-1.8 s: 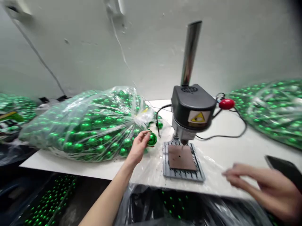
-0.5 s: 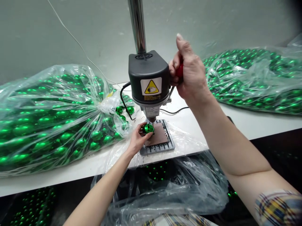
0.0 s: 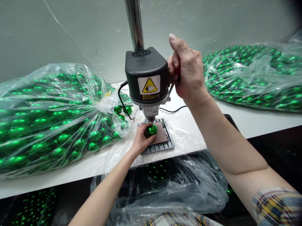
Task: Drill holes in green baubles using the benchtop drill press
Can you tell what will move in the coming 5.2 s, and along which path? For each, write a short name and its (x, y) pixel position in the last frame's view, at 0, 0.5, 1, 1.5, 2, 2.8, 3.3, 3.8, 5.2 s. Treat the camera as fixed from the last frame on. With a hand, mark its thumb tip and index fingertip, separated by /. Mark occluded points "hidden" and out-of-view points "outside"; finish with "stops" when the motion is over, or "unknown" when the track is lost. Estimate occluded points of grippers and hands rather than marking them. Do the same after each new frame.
drill press feed lever with red knob: (178, 69) (179, 69) (181, 77) (185, 96) (185, 111) (181, 82) (180, 83) (179, 81) (181, 80)
shiny green bauble: hidden hidden hidden hidden hidden hidden hidden (125, 109) (153, 131)
left hand: (156, 136)/(153, 125) (159, 134)/(152, 126) (158, 135)/(152, 126) (158, 135)/(152, 126) (158, 135)/(152, 126) (157, 140)/(150, 132) (128, 128)/(130, 126) (131, 110)/(128, 106) (158, 134)/(152, 126)
right hand: (169, 20)/(179, 68) (166, 32)/(179, 67) (171, 34)/(183, 75) (183, 71)/(188, 104) (183, 106)/(189, 123) (180, 47)/(184, 85) (176, 46)/(183, 80) (174, 49)/(182, 82) (184, 44)/(183, 79)

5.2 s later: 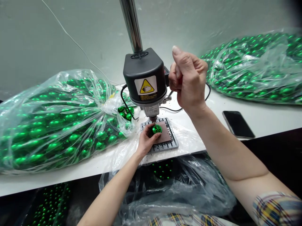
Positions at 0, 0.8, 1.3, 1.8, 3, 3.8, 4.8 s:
drill press feed lever with red knob: (180, 78) (182, 108) (182, 117) (179, 81) (178, 79) (180, 80) (182, 94)
shiny green bauble: (156, 130) (157, 130) (157, 130) (167, 165) hidden hidden hidden
shiny green bauble: hidden hidden hidden hidden (121, 113) (150, 129) (157, 130)
left hand: (161, 133)/(155, 125) (161, 133)/(154, 125) (162, 134)/(154, 127) (174, 174)/(171, 159) (125, 111)/(121, 108) (154, 133)/(148, 125) (162, 135)/(155, 124)
right hand: (177, 43)/(181, 77) (181, 100)/(190, 117) (174, 120)/(189, 130) (171, 42)/(181, 78) (172, 49)/(180, 82) (179, 49)/(182, 80) (178, 73)/(184, 103)

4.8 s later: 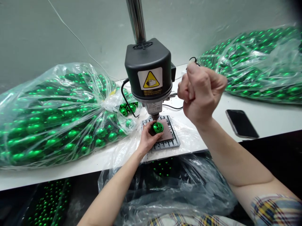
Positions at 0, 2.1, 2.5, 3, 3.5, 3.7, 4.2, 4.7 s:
drill press feed lever with red knob: (190, 90) (185, 67) (185, 72) (185, 73) (185, 73) (185, 74) (188, 93) (188, 112)
shiny green bauble: hidden (124, 105) (132, 132) (146, 127) (156, 129) (157, 128) stops
left hand: (163, 133)/(156, 121) (129, 109)/(125, 103) (131, 128)/(127, 122) (151, 128)/(147, 121) (160, 132)/(155, 122) (163, 131)/(158, 122) stops
right hand: (188, 65)/(192, 99) (179, 34)/(188, 73) (180, 31)/(188, 71) (192, 20)/(190, 71) (193, 22)/(190, 69) (182, 31)/(191, 71) (183, 71)/(194, 101) (182, 107)/(197, 121)

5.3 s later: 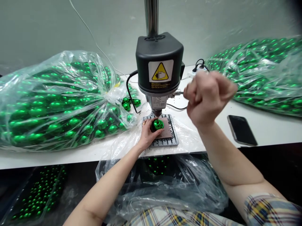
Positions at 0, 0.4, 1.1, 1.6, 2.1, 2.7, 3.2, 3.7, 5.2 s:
drill press feed lever with red knob: (196, 92) (192, 69) (195, 66) (196, 68) (198, 67) (198, 67) (197, 90) (191, 110) (193, 62)
shiny green bauble: (158, 125) (159, 178) hidden hidden hidden hidden hidden hidden hidden
shiny green bauble: (126, 105) (126, 105) (126, 102) (139, 121) (155, 122) (159, 125) (158, 125) (158, 125) hidden
left hand: (163, 129)/(158, 119) (145, 138)/(145, 131) (132, 106)/(125, 100) (140, 119)/(139, 119) (157, 125)/(152, 118) (162, 130)/(157, 120) stops
right hand: (195, 76)/(200, 103) (194, 27)/(199, 70) (200, 23)/(199, 68) (213, 15)/(201, 68) (224, 17)/(201, 66) (222, 7)/(201, 66) (199, 68)/(198, 101) (189, 107)/(198, 121) (188, 27)/(195, 64)

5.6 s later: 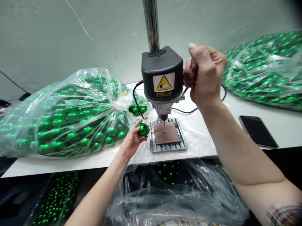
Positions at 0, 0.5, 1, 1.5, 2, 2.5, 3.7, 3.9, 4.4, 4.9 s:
drill press feed lever with red knob: (195, 73) (199, 71) (198, 72) (199, 75) (200, 103) (196, 120) (194, 72) (196, 71) (198, 73) (199, 71)
shiny green bauble: (143, 130) (162, 129) (164, 129) (166, 129) (166, 130) (165, 130) hidden hidden hidden hidden
shiny green bauble: hidden hidden hidden hidden hidden hidden hidden (130, 115) (148, 124) (160, 127)
left hand: (140, 127)/(142, 122) (166, 131)/(161, 123) (168, 131)/(164, 123) (170, 134)/(164, 123) stops
right hand: (193, 34)/(198, 71) (216, 23)/(199, 69) (195, 32)/(201, 69) (198, 37)/(202, 75) (203, 91)/(204, 117) (193, 120)/(203, 130) (189, 38)/(198, 71) (192, 35)/(197, 71) (206, 26)/(198, 70) (207, 27)/(200, 69)

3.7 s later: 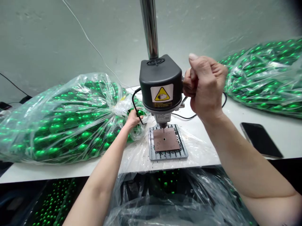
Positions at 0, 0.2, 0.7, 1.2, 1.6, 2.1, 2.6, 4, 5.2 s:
drill press feed lever with red knob: (194, 82) (196, 82) (198, 83) (199, 82) (198, 82) (203, 103) (198, 124) (196, 81) (198, 83)
shiny green bauble: hidden (129, 120) (148, 130) (160, 134) (165, 136) (165, 136) (165, 137) hidden hidden
shiny green bauble: hidden hidden hidden hidden hidden hidden hidden (136, 112) (161, 133)
right hand: (189, 50)/(198, 81) (192, 47)/(197, 81) (206, 39)/(198, 80) (208, 41)/(200, 79) (192, 47)/(200, 79) (197, 79)/(204, 108) (194, 119)/(206, 133) (189, 53)/(198, 82) (193, 51)/(202, 81)

